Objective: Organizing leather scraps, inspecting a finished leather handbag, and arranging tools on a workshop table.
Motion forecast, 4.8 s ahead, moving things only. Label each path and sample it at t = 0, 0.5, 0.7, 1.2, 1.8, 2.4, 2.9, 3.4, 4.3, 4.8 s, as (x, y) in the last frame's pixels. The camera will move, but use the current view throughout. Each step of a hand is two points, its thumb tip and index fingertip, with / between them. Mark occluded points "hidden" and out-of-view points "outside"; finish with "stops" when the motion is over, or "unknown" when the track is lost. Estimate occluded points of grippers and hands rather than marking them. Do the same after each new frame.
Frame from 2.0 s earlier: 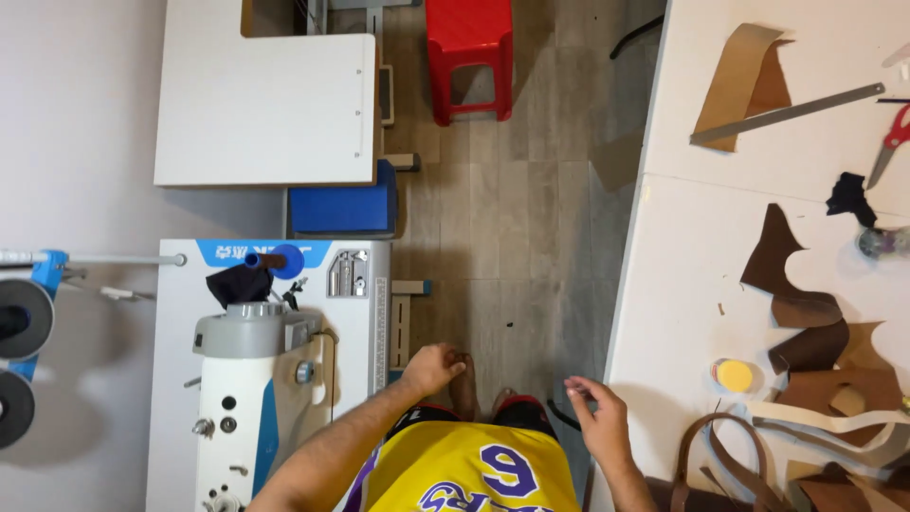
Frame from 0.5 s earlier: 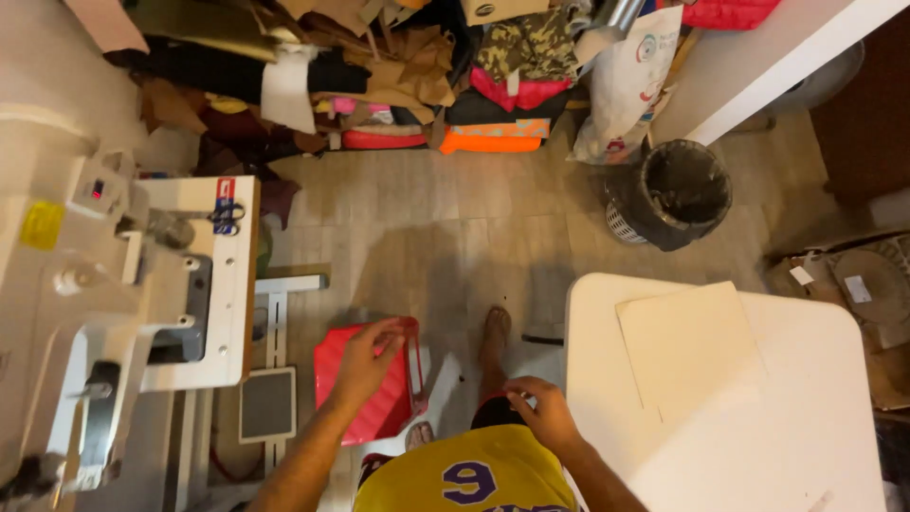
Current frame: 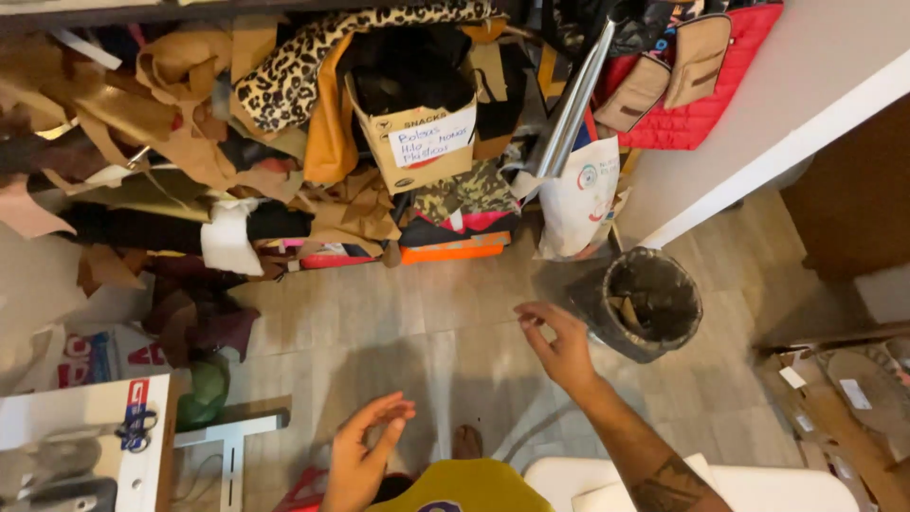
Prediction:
left hand: (400, 421)/(401, 399) (477, 146)/(473, 92) (544, 27)/outside outside outside outside outside outside outside outside
right hand: (523, 323)/(516, 317) (564, 93)/(570, 77) outside outside outside outside outside outside outside outside

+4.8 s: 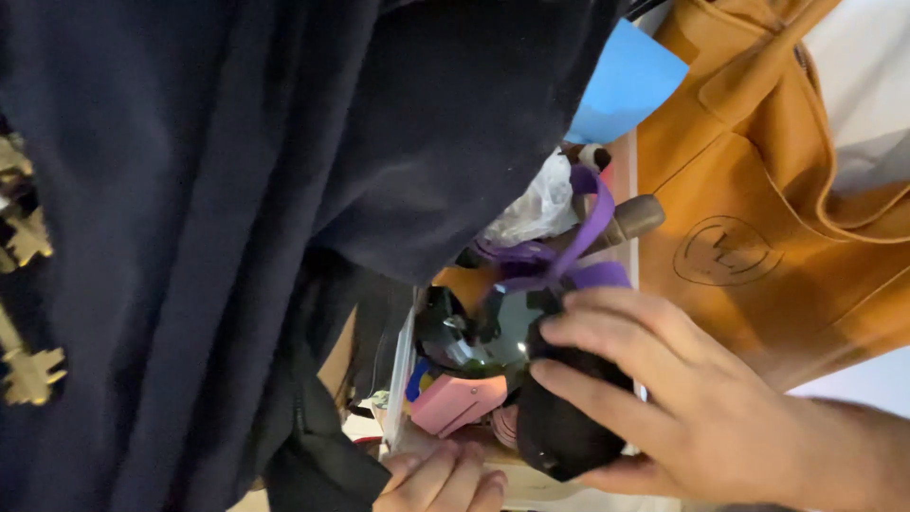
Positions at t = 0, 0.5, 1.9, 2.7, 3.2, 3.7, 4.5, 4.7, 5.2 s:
black ribbon spool: (572, 405) (525, 360) hidden hidden hidden hidden hidden hidden hidden
left hand: (491, 468)/(490, 466) (487, 474)/(488, 459) outside outside outside outside outside outside outside
right hand: (565, 478)/(541, 365) (615, 221)/(622, 173) outside outside outside outside outside outside outside

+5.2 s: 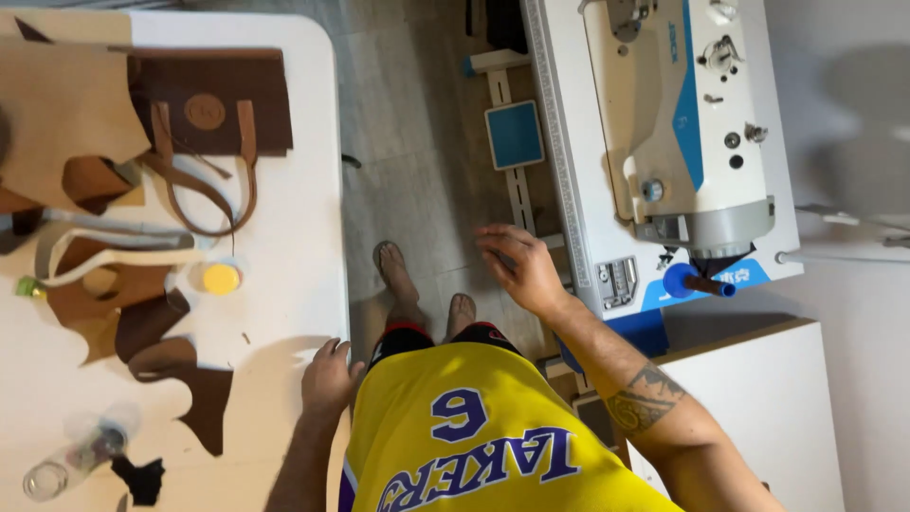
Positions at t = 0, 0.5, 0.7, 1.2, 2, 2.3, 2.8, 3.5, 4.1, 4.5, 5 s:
large dark brown leather piece with long strip: hidden (4, 117) (4, 117) (4, 117) (4, 117) (4, 117) (4, 117) (54, 128) (111, 159) stops
large tan leather piece: (60, 117) (60, 117) (60, 117) (60, 117) (60, 117) (60, 117) (60, 117) (185, 106) (199, 101) stops
left hand: (361, 367)/(347, 347) (338, 214)/(337, 190) (351, 145)/(349, 124) outside outside outside outside outside outside outside outside/(20, 84)
right hand: (486, 252)/(476, 243) (480, 114)/(476, 104) (501, 61)/(495, 49) outside outside outside (114, 72)/(24, 96) (77, 61)/(65, 76) outside outside outside

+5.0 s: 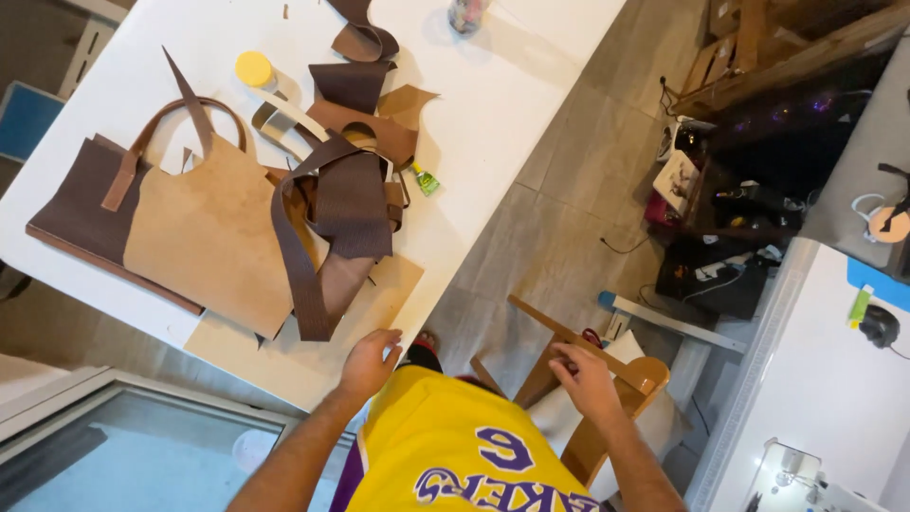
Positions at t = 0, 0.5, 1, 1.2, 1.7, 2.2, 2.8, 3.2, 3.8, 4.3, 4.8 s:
curved brown leather scrap: (360, 28) (360, 28) (360, 28) (360, 28) outside (584, 16) outside outside stops
left hand: (399, 347)/(400, 332) (449, 258)/(447, 247) (489, 206)/(463, 182) (459, 139)/(431, 126) outside outside (570, 80)/(542, 78) (415, 99)/(371, 81) (431, 73)/(399, 59) (460, 82)/(422, 80) (458, 85)/(427, 84)
right hand: (552, 366)/(552, 347) (596, 256)/(592, 247) (652, 117)/(644, 107) (627, 93)/(619, 84) (620, 67)/(610, 63) outside outside (590, 20)/(574, 5) outside stops

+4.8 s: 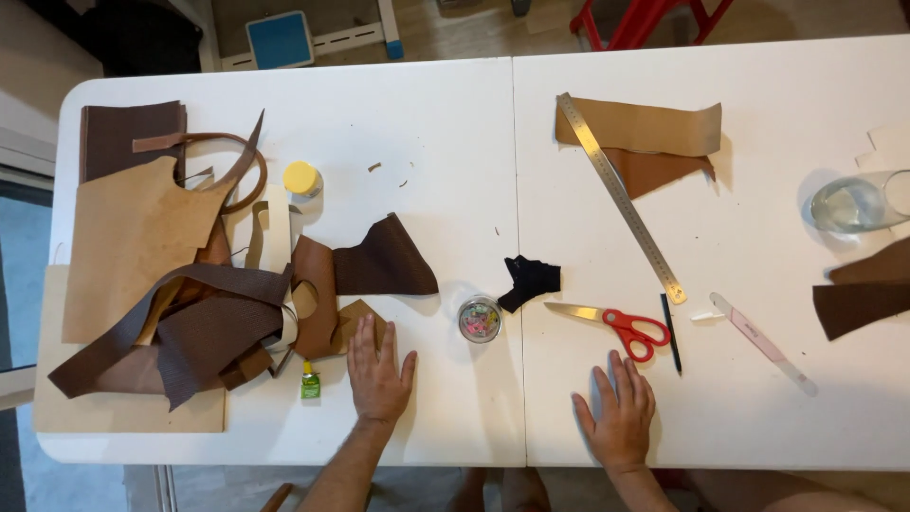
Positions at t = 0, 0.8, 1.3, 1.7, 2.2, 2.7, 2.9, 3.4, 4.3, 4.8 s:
glass jar of colorful clips: (479, 320) (479, 320) (479, 320) (479, 320) (479, 320) (479, 320) (479, 320) (479, 320) (479, 320) (495, 273)
left hand: (413, 351)/(391, 323) (463, 297)/(457, 270) (462, 295)/(455, 271) (460, 296)/(454, 273) (460, 295)/(454, 270) (461, 294)/(454, 270) (458, 295)/(454, 276) (454, 295)/(451, 279) (452, 297)/(446, 274) (434, 310)/(440, 287)
right hand: (575, 396)/(595, 367) (527, 290)/(545, 268) (519, 293)/(540, 274) (519, 293)/(538, 277) (524, 289)/(539, 277) (525, 288)/(539, 276) (525, 289)/(538, 277) (524, 289)/(537, 279) (528, 318)/(527, 296) (485, 284)/(519, 251)

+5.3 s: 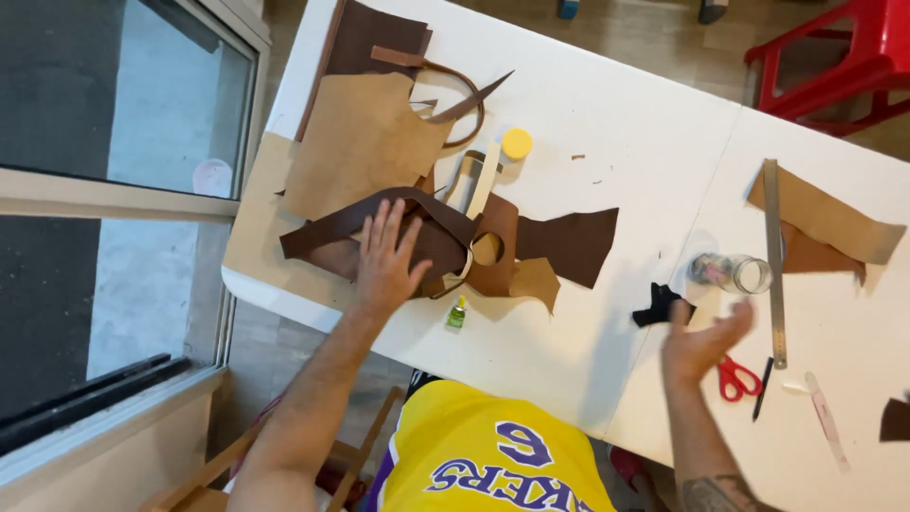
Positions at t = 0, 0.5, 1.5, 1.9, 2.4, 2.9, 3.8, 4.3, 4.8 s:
large dark brown leather piece with long strip: (391, 242) (429, 237) (429, 310) (450, 310) (469, 329) (481, 336) (459, 262) stops
left hand: (432, 259)/(422, 220) (465, 215)/(488, 215) (360, 273)/(376, 251) (350, 249)/(371, 240) (382, 302)/(402, 292) (442, 355)/(435, 329) (405, 381)/(376, 356) (336, 172)/(307, 156) (327, 110)/(305, 110)
right hand: (663, 307)/(733, 297) (577, 410)/(583, 394) (516, 426)/(530, 412) (560, 445)/(579, 438) (583, 483)/(599, 479) (622, 501)/(634, 497) (584, 458)/(583, 443) (555, 437)/(564, 428) (566, 499)/(574, 487)

